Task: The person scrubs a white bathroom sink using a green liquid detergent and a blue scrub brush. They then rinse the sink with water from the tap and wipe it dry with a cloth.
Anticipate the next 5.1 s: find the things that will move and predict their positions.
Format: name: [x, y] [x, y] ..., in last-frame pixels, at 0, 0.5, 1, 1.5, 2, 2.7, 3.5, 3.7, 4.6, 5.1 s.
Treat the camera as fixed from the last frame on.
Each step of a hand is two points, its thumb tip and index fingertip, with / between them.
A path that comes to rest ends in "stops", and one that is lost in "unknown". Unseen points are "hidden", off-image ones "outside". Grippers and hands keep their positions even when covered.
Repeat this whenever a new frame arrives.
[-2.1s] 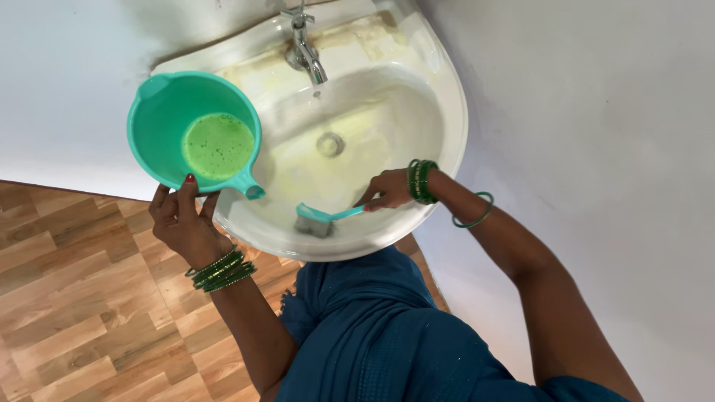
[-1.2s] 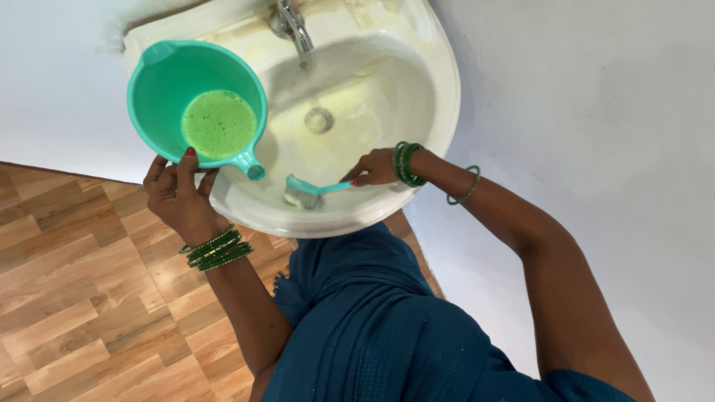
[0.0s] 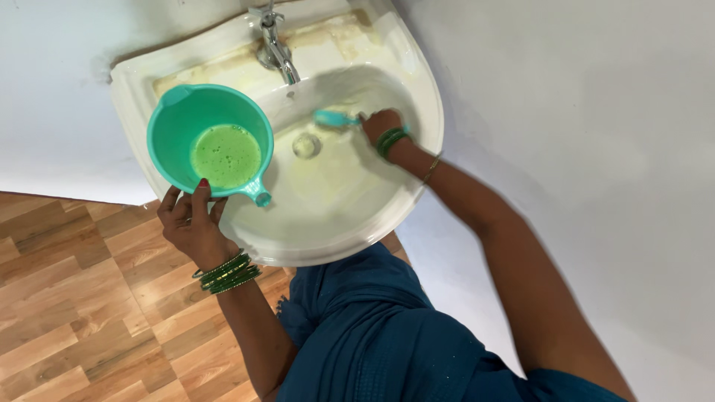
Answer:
green plastic mug: [211, 141] [214, 132] [233, 133] [227, 130] [226, 135] [216, 139] [220, 141] [220, 139] [221, 142] [214, 145]
blue scrub brush: [349, 119] [329, 217] [396, 72] [352, 215] [368, 154] [329, 146] [384, 98] [352, 150] [382, 157] [384, 174]
left hand: [203, 184]/[182, 181] [209, 176]/[181, 172] [223, 175]/[195, 169] [219, 174]/[191, 170] [217, 176]/[189, 171] [210, 181]/[182, 180] [213, 180]/[185, 179] [213, 181]/[185, 179] [215, 184]/[192, 183] [208, 186]/[182, 185]
right hand: [373, 135]/[364, 115] [365, 207]/[356, 208] [422, 79]/[410, 61] [381, 218]/[378, 214] [392, 171]/[393, 163] [349, 160]/[345, 142] [412, 126]/[400, 106] [380, 169]/[369, 153] [401, 170]/[397, 160] [417, 168]/[409, 166]

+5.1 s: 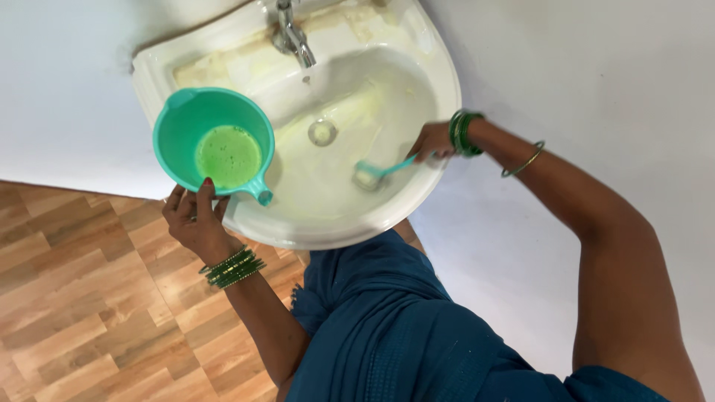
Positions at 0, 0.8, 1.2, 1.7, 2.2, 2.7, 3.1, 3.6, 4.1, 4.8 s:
green plastic mug: [214, 142] [244, 126] [253, 125] [245, 132] [241, 131] [237, 131] [232, 127] [227, 135] [228, 132] [239, 131]
blue scrub brush: [387, 170] [435, 122] [397, 69] [406, 112] [346, 148] [382, 129] [317, 211] [335, 138] [365, 192] [390, 185]
left hand: [209, 182]/[184, 182] [230, 162]/[205, 157] [237, 161]/[210, 155] [229, 165]/[202, 160] [226, 165]/[199, 160] [224, 166]/[197, 161] [220, 166]/[192, 161] [217, 174]/[188, 172] [220, 171]/[189, 170] [227, 169]/[198, 164]
right hand: [420, 163]/[412, 162] [461, 123]/[460, 122] [421, 70]/[419, 66] [428, 113]/[426, 112] [379, 153]/[360, 144] [406, 143]/[406, 138] [353, 206]/[340, 202] [358, 157]/[347, 136] [398, 181]/[385, 180] [427, 171]/[415, 171]

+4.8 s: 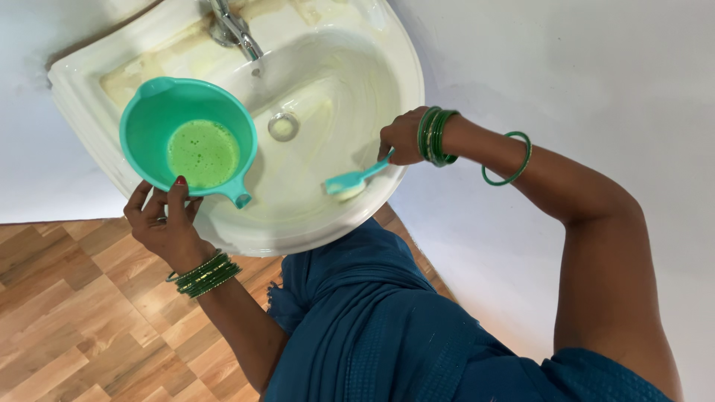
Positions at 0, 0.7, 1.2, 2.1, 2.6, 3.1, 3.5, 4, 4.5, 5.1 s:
green plastic mug: [189, 137] [192, 141] [184, 142] [182, 144] [197, 144] [218, 145] [215, 154] [223, 160] [219, 158] [218, 145]
blue scrub brush: [363, 174] [384, 78] [319, 203] [308, 165] [309, 63] [283, 58] [273, 42] [263, 41] [306, 43] [289, 54]
left hand: [181, 181]/[149, 179] [183, 184]/[152, 182] [176, 187]/[145, 184] [172, 185]/[144, 187] [191, 182]/[164, 185] [215, 180]/[194, 189] [214, 187]/[193, 199] [223, 195]/[199, 204] [218, 193]/[194, 203] [216, 179]/[197, 188]
right hand: [400, 155]/[388, 155] [413, 75]/[413, 73] [350, 195]/[339, 191] [340, 164]/[324, 157] [338, 84]/[334, 67] [310, 76]/[303, 64] [299, 57]/[293, 44] [289, 59]/[285, 49] [332, 65]/[329, 47] [325, 73]/[320, 63]

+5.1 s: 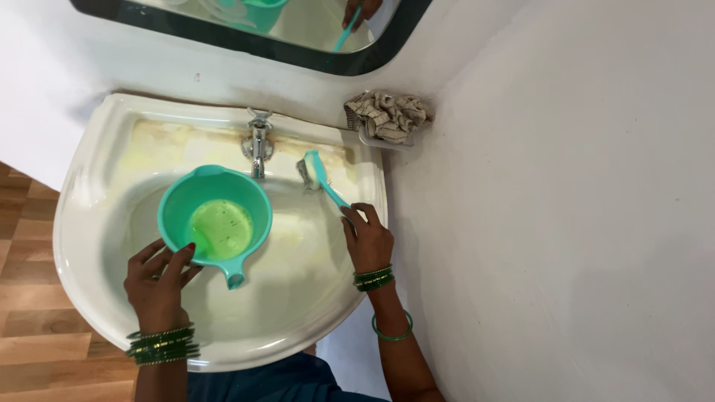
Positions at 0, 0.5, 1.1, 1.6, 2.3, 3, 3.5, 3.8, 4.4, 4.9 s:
green plastic mug: [216, 218] [215, 214] [215, 213] [232, 216] [234, 221] [240, 223] [246, 224] [259, 228] [257, 222] [265, 229]
blue scrub brush: [327, 188] [342, 183] [359, 178] [360, 177] [369, 172] [359, 162] [313, 151] [371, 176] [364, 175] [354, 166]
left hand: [192, 250]/[165, 242] [190, 245]/[186, 249] [189, 244]/[183, 246] [205, 247]/[181, 234] [206, 248]/[187, 242] [211, 249]/[202, 254] [217, 248]/[196, 238] [229, 249]/[221, 257] [229, 246]/[218, 251] [235, 249]/[222, 251]
right hand: [345, 219]/[346, 210] [372, 208]/[355, 194] [383, 210]/[370, 191] [381, 209]/[369, 190] [395, 195]/[388, 183] [393, 178]/[380, 169] [353, 172]/[335, 160] [401, 198]/[388, 183] [377, 203]/[372, 200] [364, 201]/[360, 193]

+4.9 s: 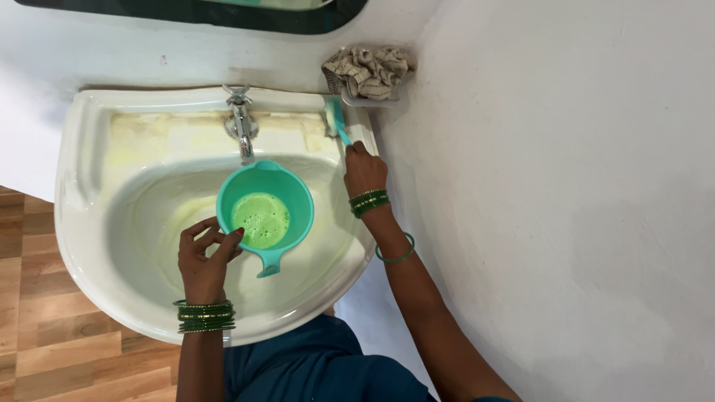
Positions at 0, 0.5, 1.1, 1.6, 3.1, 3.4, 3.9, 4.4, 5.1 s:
green plastic mug: [266, 208] [266, 209] [264, 208] [263, 207] [280, 209] [285, 208] [286, 210] [279, 210] [279, 217]
blue scrub brush: [342, 131] [318, 136] [303, 128] [288, 130] [333, 130] [365, 155] [363, 145] [352, 127] [334, 129]
left hand: [241, 232]/[230, 236] [242, 231]/[236, 239] [241, 232]/[236, 240] [240, 234]/[232, 239] [256, 233]/[236, 228] [262, 231]/[238, 222] [262, 233]/[248, 231] [255, 236]/[235, 229] [255, 240]/[237, 234]
right hand: [358, 164]/[353, 157] [349, 173]/[334, 154] [325, 166]/[318, 154] [308, 171]/[303, 160] [350, 158]/[346, 158] [382, 188]/[376, 183] [380, 177]/[375, 172] [371, 165]/[364, 154] [356, 174]/[348, 155]

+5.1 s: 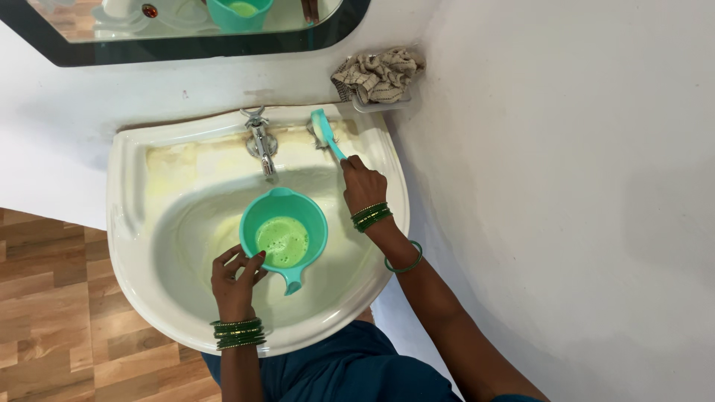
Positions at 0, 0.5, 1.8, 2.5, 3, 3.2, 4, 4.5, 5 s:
green plastic mug: [284, 231] [285, 233] [276, 232] [298, 226] [299, 225] [290, 223] [271, 229] [204, 244] [192, 249]
blue scrub brush: [331, 140] [332, 141] [335, 139] [360, 138] [337, 160] [327, 144] [329, 145] [278, 194] [206, 146]
left hand: [262, 256]/[245, 252] [265, 255]/[257, 258] [255, 256]/[247, 260] [277, 248]/[256, 240] [278, 247]/[256, 239] [269, 247]/[247, 238] [250, 253]/[227, 245] [185, 272]/[176, 277] [168, 275]/[162, 279]
right hand: [356, 182]/[347, 164] [356, 181]/[348, 164] [366, 161]/[351, 152] [386, 167]/[374, 153] [373, 184]/[358, 173] [354, 173]/[342, 161] [346, 173]/[348, 161] [302, 208]/[299, 194] [237, 160]/[226, 153]

